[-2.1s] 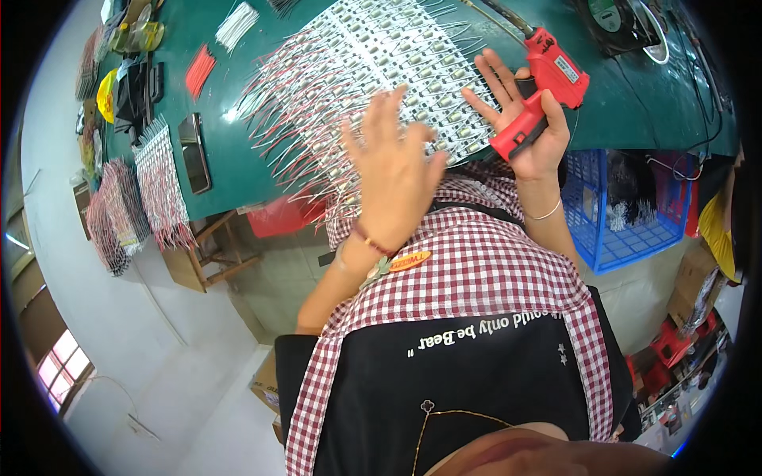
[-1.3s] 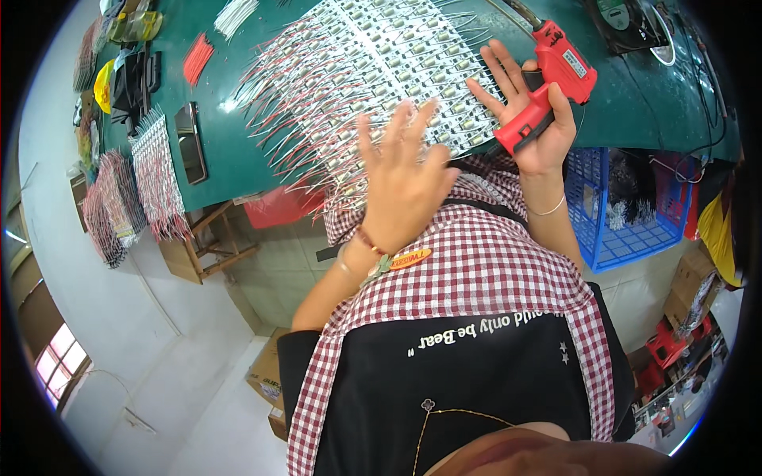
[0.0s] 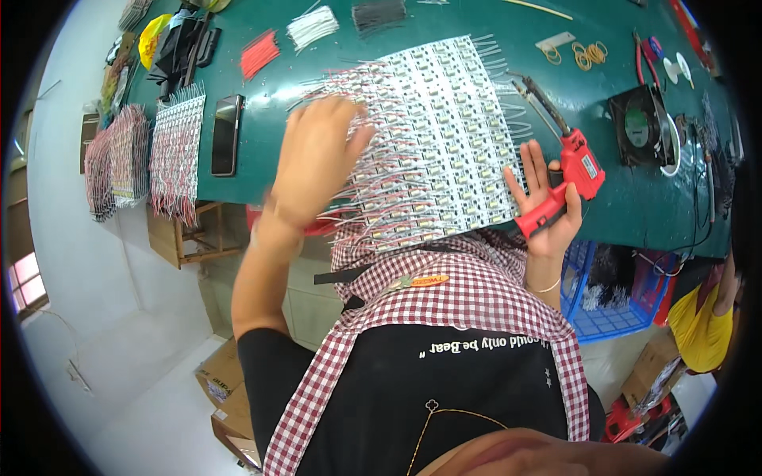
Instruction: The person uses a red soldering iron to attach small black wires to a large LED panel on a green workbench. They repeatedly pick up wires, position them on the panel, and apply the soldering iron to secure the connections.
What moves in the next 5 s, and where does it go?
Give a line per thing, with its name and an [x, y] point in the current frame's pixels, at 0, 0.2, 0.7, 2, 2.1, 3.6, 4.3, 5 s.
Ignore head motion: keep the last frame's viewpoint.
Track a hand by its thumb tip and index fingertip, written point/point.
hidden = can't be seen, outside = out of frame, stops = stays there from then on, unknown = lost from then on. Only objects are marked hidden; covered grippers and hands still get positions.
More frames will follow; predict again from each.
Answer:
red soldering iron: [580, 167] [592, 165] [604, 160] [611, 134] [611, 133] [615, 133] [537, 56] [544, 74]
small bunch of black wires: hidden hidden hidden [393, 16] [392, 13] [405, 25] [474, 105] [479, 118]
left hand: [364, 134]/[361, 114] [390, 36]/[386, 26] [392, 29]/[389, 18] [389, 18]/[400, 20] [388, 15]/[399, 18] [405, 31]/[412, 32] [470, 116]/[483, 114] [473, 130]/[473, 127]
right hand: [575, 185]/[557, 166] [586, 185]/[567, 165] [595, 181]/[579, 158] [601, 157]/[582, 134] [601, 156]/[581, 133] [604, 157]/[582, 131] [487, 97]/[503, 77] [494, 115]/[508, 109]

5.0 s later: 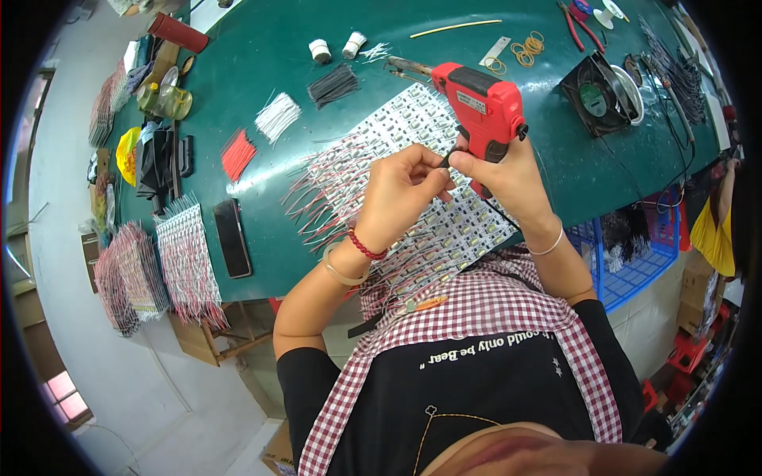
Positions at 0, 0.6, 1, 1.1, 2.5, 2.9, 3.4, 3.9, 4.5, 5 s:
red soldering iron: [482, 105] [477, 113] [495, 93] [492, 93] [486, 101] [512, 91] [480, 113] [468, 88] [425, 126] [434, 118]
small bunch of black wires: [444, 162] [443, 162] [444, 152] [449, 153] [452, 149] [351, 119] [375, 126] [392, 151] [390, 181] [416, 179]
left hand: [443, 174]/[442, 171] [443, 171]/[445, 169] [441, 160]/[440, 160] [446, 160]/[444, 159] [446, 158]/[446, 154] [355, 127]/[354, 120] [361, 133]/[373, 121] [394, 149]/[401, 148] [387, 184]/[395, 179] [412, 188]/[421, 183]
right hand: [454, 157]/[465, 146] [456, 162]/[462, 154] [468, 136]/[469, 128] [466, 138]/[465, 118] [464, 142]/[465, 129] [490, 126]/[482, 112] [468, 143]/[473, 156] [444, 129]/[450, 129] [408, 168]/[425, 171] [416, 164]/[427, 157]

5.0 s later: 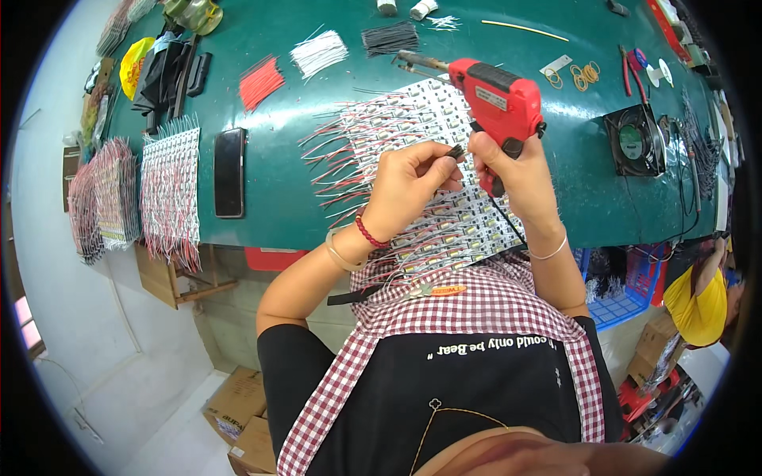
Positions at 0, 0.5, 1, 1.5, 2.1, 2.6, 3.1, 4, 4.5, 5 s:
red soldering iron: [497, 101] [503, 108] [498, 119] [520, 107] [536, 103] [529, 111] [517, 123] [515, 129] [535, 126] [543, 133]
small bunch of black wires: [454, 154] [463, 152] [464, 158] [471, 151] [462, 139] [423, 91] [423, 92] [425, 92] [425, 93] [396, 93]
left hand: [449, 162]/[456, 159] [462, 160]/[467, 166] [464, 165]/[469, 167] [467, 160]/[469, 157] [450, 142]/[452, 137] [403, 94]/[420, 88] [402, 96]/[420, 89] [406, 96]/[422, 89] [406, 95]/[422, 90] [379, 91]/[396, 85]
right hand: [470, 139]/[475, 136] [475, 150]/[483, 136] [478, 159]/[485, 133] [491, 142]/[493, 133] [508, 135]/[505, 125] [511, 134]/[513, 145] [497, 145]/[501, 155] [496, 150]/[501, 159] [514, 152]/[515, 158] [522, 156]/[522, 160]

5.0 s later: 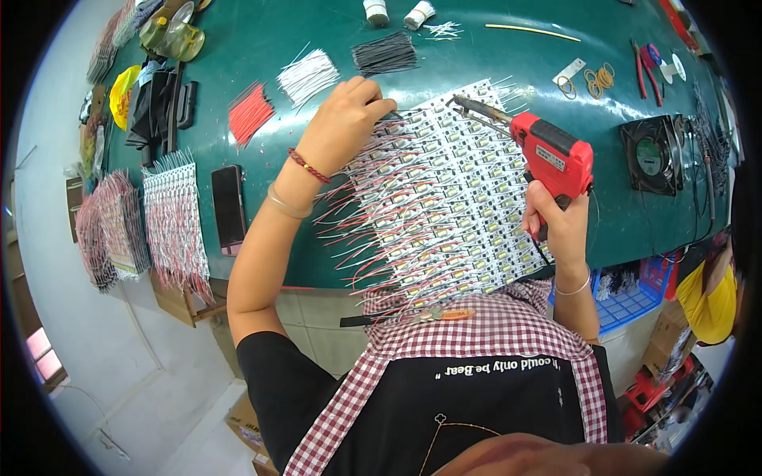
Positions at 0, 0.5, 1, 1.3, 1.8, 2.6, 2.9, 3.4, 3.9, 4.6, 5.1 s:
red soldering iron: [552, 155] [552, 153] [541, 164] [538, 167] [541, 168] [547, 168] [566, 182] [552, 189] [544, 196] [541, 195] [558, 200]
small bunch of black wires: [392, 115] [393, 120] [409, 129] [410, 131] [412, 133] [410, 134] [421, 123] [440, 147] stops
left hand: [373, 114]/[391, 106] [365, 120]/[389, 112] [392, 132]/[409, 125] [394, 134]/[410, 127] [395, 137]/[411, 129] [395, 136]/[411, 128] [398, 134]/[416, 121] [417, 153]/[436, 141] [423, 152]/[436, 142] stops
right hand: [530, 182]/[530, 185] [530, 183]/[531, 185] [519, 192]/[523, 194] [515, 195]/[519, 196] [518, 197]/[522, 200] [522, 198]/[527, 200] [540, 210]/[538, 204] [529, 215]/[527, 212] [520, 221]/[524, 216] [520, 221]/[523, 216] [533, 226]/[533, 209]

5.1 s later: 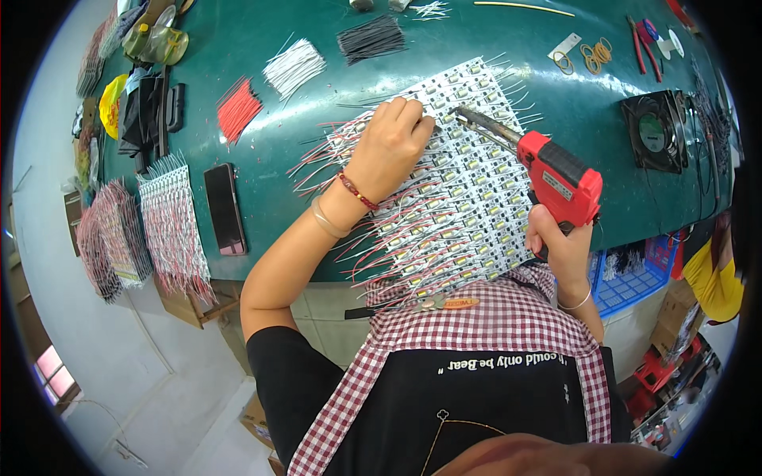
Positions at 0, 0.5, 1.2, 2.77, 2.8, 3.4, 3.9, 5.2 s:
red soldering iron: [560, 178] [568, 190] [548, 201] [557, 225] [557, 225] [560, 222] [549, 227] [568, 236]
small bunch of black wires: [435, 126] [429, 132] [442, 142] [451, 156] stops
left hand: [419, 136]/[430, 122] [401, 136]/[420, 125] [419, 148]/[438, 138] [430, 164]/[448, 151] [430, 163]/[448, 150] [431, 163]/[441, 153] [434, 165]/[442, 152] [432, 163]/[448, 151]
right hand: [535, 207]/[533, 189] [544, 214]/[538, 222] [520, 227]/[526, 217] [534, 246]/[533, 228] [534, 246]/[532, 228] [531, 248]/[532, 243] [519, 253]/[526, 239] [538, 257]/[535, 254]

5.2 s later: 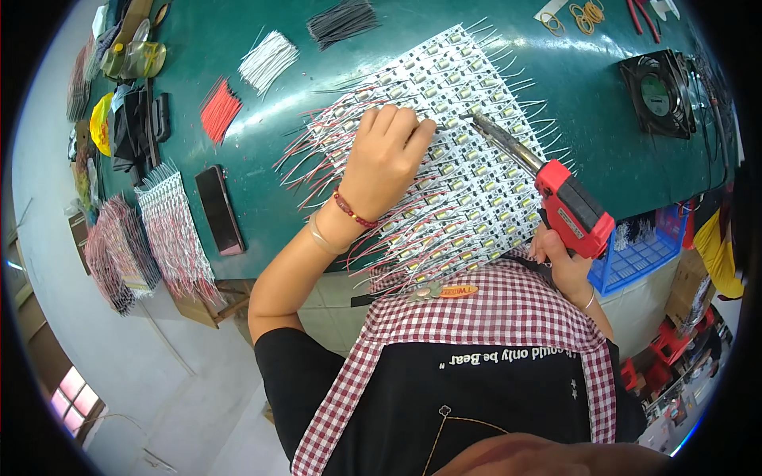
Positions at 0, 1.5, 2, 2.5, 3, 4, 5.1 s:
red soldering iron: [573, 209] [564, 225] [549, 221] [570, 225] [579, 227] [562, 239] [564, 240]
small bunch of black wires: [436, 129] [445, 144] [445, 143] [445, 142] [437, 142] [454, 159] [453, 158]
left hand: [418, 141]/[434, 127] [424, 154]/[441, 141] [426, 153]/[441, 140] [426, 152]/[442, 140] [412, 160]/[428, 146] [430, 171]/[449, 157] [434, 167]/[448, 159]
right hand: [541, 234]/[538, 230] [534, 241]/[533, 247] [525, 239]/[527, 243] [535, 244]/[531, 225] [544, 245]/[541, 217] [527, 259]/[528, 249] [531, 257]/[528, 246]

